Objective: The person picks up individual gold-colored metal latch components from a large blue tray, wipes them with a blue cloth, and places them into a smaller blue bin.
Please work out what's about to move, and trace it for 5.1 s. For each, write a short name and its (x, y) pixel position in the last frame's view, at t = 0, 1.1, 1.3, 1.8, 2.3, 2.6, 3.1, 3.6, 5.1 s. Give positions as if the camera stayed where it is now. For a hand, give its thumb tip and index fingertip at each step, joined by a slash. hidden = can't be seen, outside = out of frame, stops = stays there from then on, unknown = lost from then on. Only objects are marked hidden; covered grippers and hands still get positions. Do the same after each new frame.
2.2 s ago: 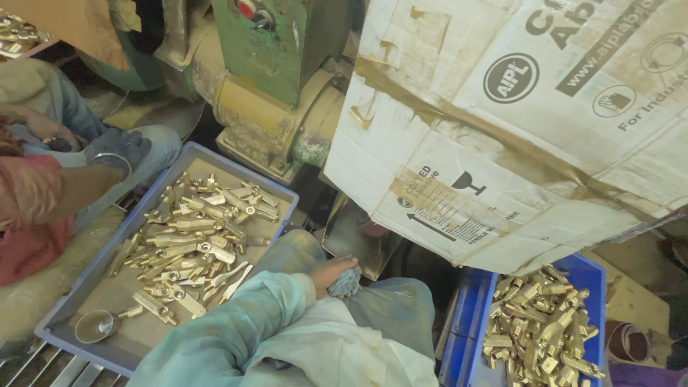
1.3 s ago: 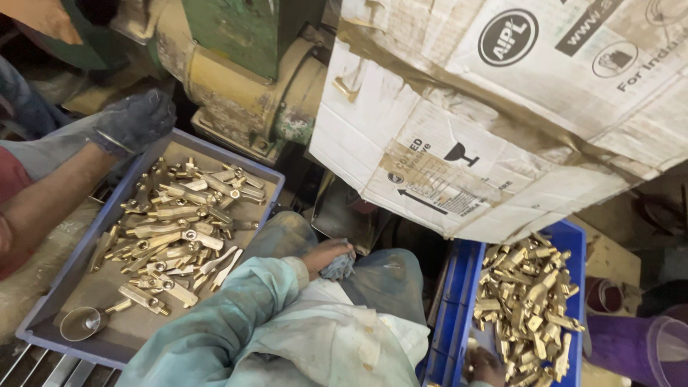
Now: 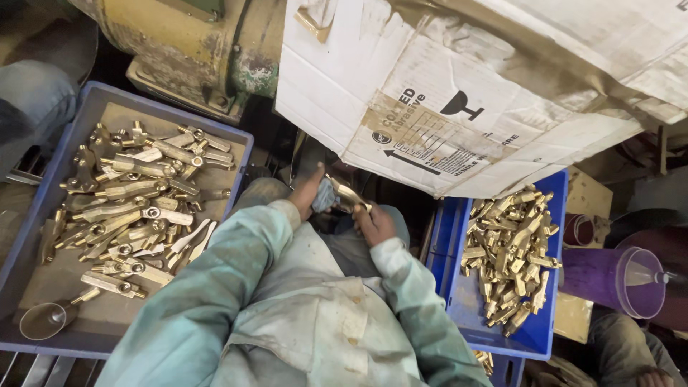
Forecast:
blue cloth: (325, 196) (321, 186) (323, 187) (333, 213) (333, 238) (322, 219) (309, 181) (312, 181) (155, 186)
gold metal latch: (347, 192) (341, 183) (342, 182) (368, 203) (367, 226) (352, 206) (329, 171) (332, 173) hidden
left hand: (321, 164)/(335, 180) (313, 158)/(327, 177) (311, 158)/(327, 179) (328, 190)/(335, 187) (329, 220)/(335, 207) (318, 196)/(321, 185) (312, 157)/(310, 158) (314, 159)/(312, 161) (181, 188)/(165, 180)
right hand: (358, 208)/(356, 216) (345, 186)/(341, 199) (346, 188)/(343, 198) (386, 223)/(382, 210) (395, 243)/(385, 220) (373, 224)/(365, 217) (339, 173)/(335, 184) (339, 174)/(336, 183) (456, 250)/(459, 259)

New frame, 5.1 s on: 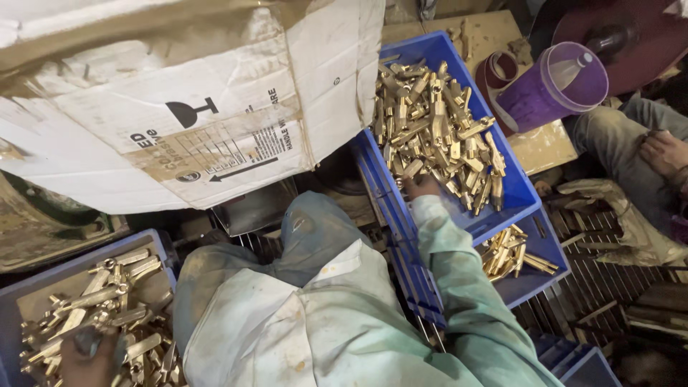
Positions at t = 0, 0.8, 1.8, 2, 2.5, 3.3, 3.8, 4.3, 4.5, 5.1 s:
blue cloth: (88, 342) (182, 261) (225, 255) (236, 241) (250, 214) (235, 217) (230, 219) (238, 216) (244, 216) (247, 213)
gold metal latch: hidden (463, 152) (262, 232) (268, 220) (265, 196) (245, 199) (240, 201) (246, 199) (251, 199) (259, 196)
left hand: (114, 323)/(95, 327) (192, 269)/(179, 249) (210, 230)/(226, 219) (220, 216)/(236, 213) (230, 195)/(249, 199) (211, 203)/(228, 204) (208, 208)/(225, 210) (216, 203)/(229, 204) (223, 201)/(238, 204) (220, 198)/(245, 199)
right hand: (404, 174)/(414, 179) (452, 161)/(462, 149) (285, 241)/(279, 227) (290, 231)/(293, 228) (275, 200)/(281, 208) (257, 201)/(262, 206) (248, 200)/(258, 207) (255, 201)/(262, 206) (258, 201)/(265, 207) (265, 199)/(273, 209)

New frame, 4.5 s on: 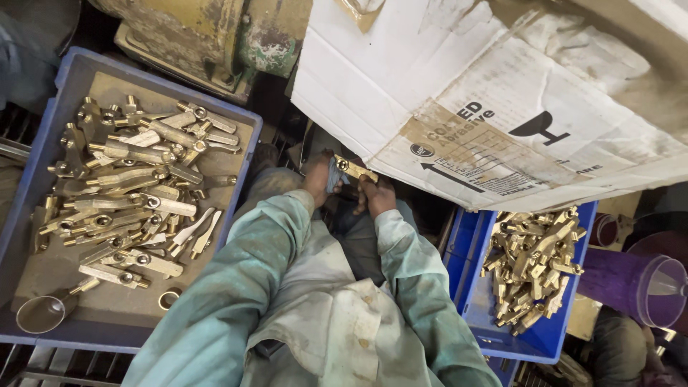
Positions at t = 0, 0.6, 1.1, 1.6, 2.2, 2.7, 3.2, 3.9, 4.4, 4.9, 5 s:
blue cloth: (334, 176) (343, 177) (379, 228) (379, 221) (343, 175) (334, 171) (325, 168) (327, 169) (341, 175) (355, 182) (361, 196)
gold metal latch: (355, 170) (365, 174) (419, 223) (412, 238) (368, 171) (355, 166) (343, 162) (347, 163) (362, 171) (383, 176) (398, 185)
left hand: (329, 150)/(339, 163) (333, 148)/(350, 166) (377, 220)/(379, 195) (390, 223)/(396, 207) (338, 143)/(352, 163) (329, 143)/(339, 156) (314, 144)/(325, 155) (319, 143)/(328, 153) (333, 149)/(345, 161) (349, 149)/(361, 161) (358, 169)/(366, 169)
right hand: (362, 177)/(362, 186) (371, 182)/(368, 194) (444, 243)/(444, 214) (440, 240)/(419, 262) (378, 180)/(373, 192) (362, 171)/(358, 183) (351, 166)/(348, 178) (355, 166)/(352, 180) (369, 176)/(363, 188) (392, 186)/(387, 192) (415, 206)/(410, 204)

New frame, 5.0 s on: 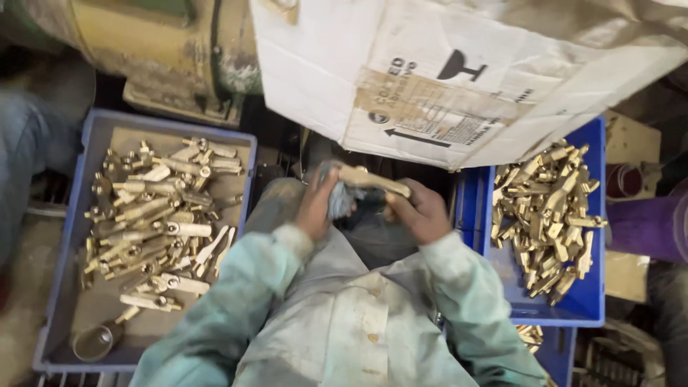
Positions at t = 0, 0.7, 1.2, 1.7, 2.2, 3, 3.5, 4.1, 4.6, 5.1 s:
blue cloth: (340, 199) (326, 240) (328, 198) (333, 183) (308, 197) (150, 240) (288, 207) (375, 207) (346, 207) (337, 189)
gold metal latch: (372, 181) (368, 228) (354, 193) (354, 177) (339, 189) hidden hidden hidden hidden hidden
gold metal latch: hidden hidden hidden hidden hidden hidden hidden (444, 217) (376, 198) (358, 180)
left hand: (330, 174)/(341, 173) (326, 228)/(332, 215) (320, 167)/(336, 183) (320, 155)/(336, 171) (311, 191)/(308, 180) (168, 236)/(162, 239) (295, 221)/(287, 193) (377, 197)/(380, 185) (346, 177)/(357, 183) (327, 163)/(341, 174)
right hand: (391, 197)/(386, 197) (395, 240)/(385, 218) (369, 205)/(367, 210) (363, 181)/(360, 192) (383, 214)/(384, 195) (476, 241)/(480, 241) (493, 251)/(487, 252) (447, 242)/(446, 229) (386, 217)/(388, 215) (364, 187)/(363, 194)

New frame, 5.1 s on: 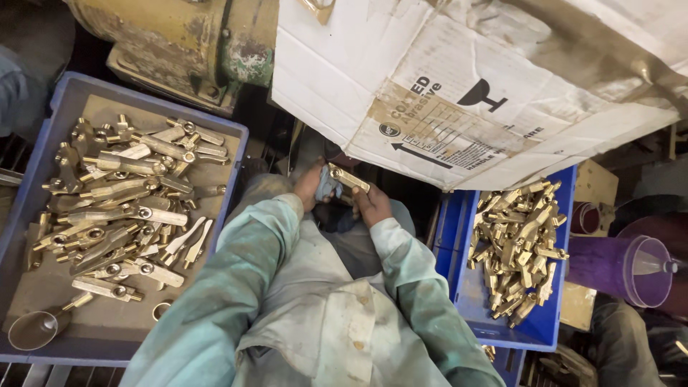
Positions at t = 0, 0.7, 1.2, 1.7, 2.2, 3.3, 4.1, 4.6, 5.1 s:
blue cloth: (327, 185) (315, 181) (308, 178) (315, 179) (327, 184) (338, 198) (322, 179) (308, 176) (307, 177)
gold metal latch: (349, 180) (334, 171) (325, 167) (331, 171) (344, 176) (366, 197) (342, 172) (326, 167) (323, 168)
left hand: (320, 157)/(333, 171) (307, 155)/(317, 166) (298, 155)/(310, 165) (305, 156)/(317, 166) (315, 156)/(329, 169) (336, 165)/(348, 173) (313, 152)/(325, 164) (297, 152)/(310, 162) (294, 155)/(308, 165)
right hand: (356, 188)/(353, 194) (340, 177)/(338, 189) (332, 172)/(331, 185) (338, 177)/(336, 188) (350, 181)/(346, 192) (386, 215)/(374, 221) (348, 178)/(344, 190) (334, 172)/(331, 184) (331, 171)/(330, 181)

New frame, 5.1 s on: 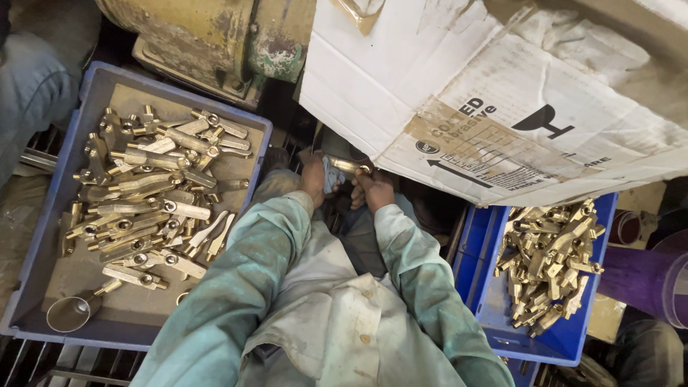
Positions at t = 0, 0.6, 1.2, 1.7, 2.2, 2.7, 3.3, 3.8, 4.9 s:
blue cloth: (332, 175) (348, 180) (366, 196) (375, 239) (171, 215) (154, 215) (282, 194) (416, 241) (353, 178)
gold metal latch: (349, 167) (368, 175) (395, 188) (416, 235) hidden hidden hidden hidden hidden
gold metal latch: hidden hidden hidden hidden hidden hidden (542, 273) (481, 257) (375, 171)
left hand: (320, 152)/(334, 163) (339, 155)/(352, 166) (358, 165)/(373, 173) (382, 239)/(385, 215) (163, 214)/(170, 192) (162, 207)/(151, 190) (290, 200)/(288, 177) (418, 214)/(433, 217) (346, 148)/(357, 162)
right hand: (358, 171)/(356, 181) (374, 180)/(370, 191) (409, 206)/(404, 207) (438, 250)/(434, 223) (515, 257)/(513, 256) (508, 259)/(522, 261) (539, 283)/(535, 272) (481, 267)/(479, 228) (384, 179)/(380, 191)

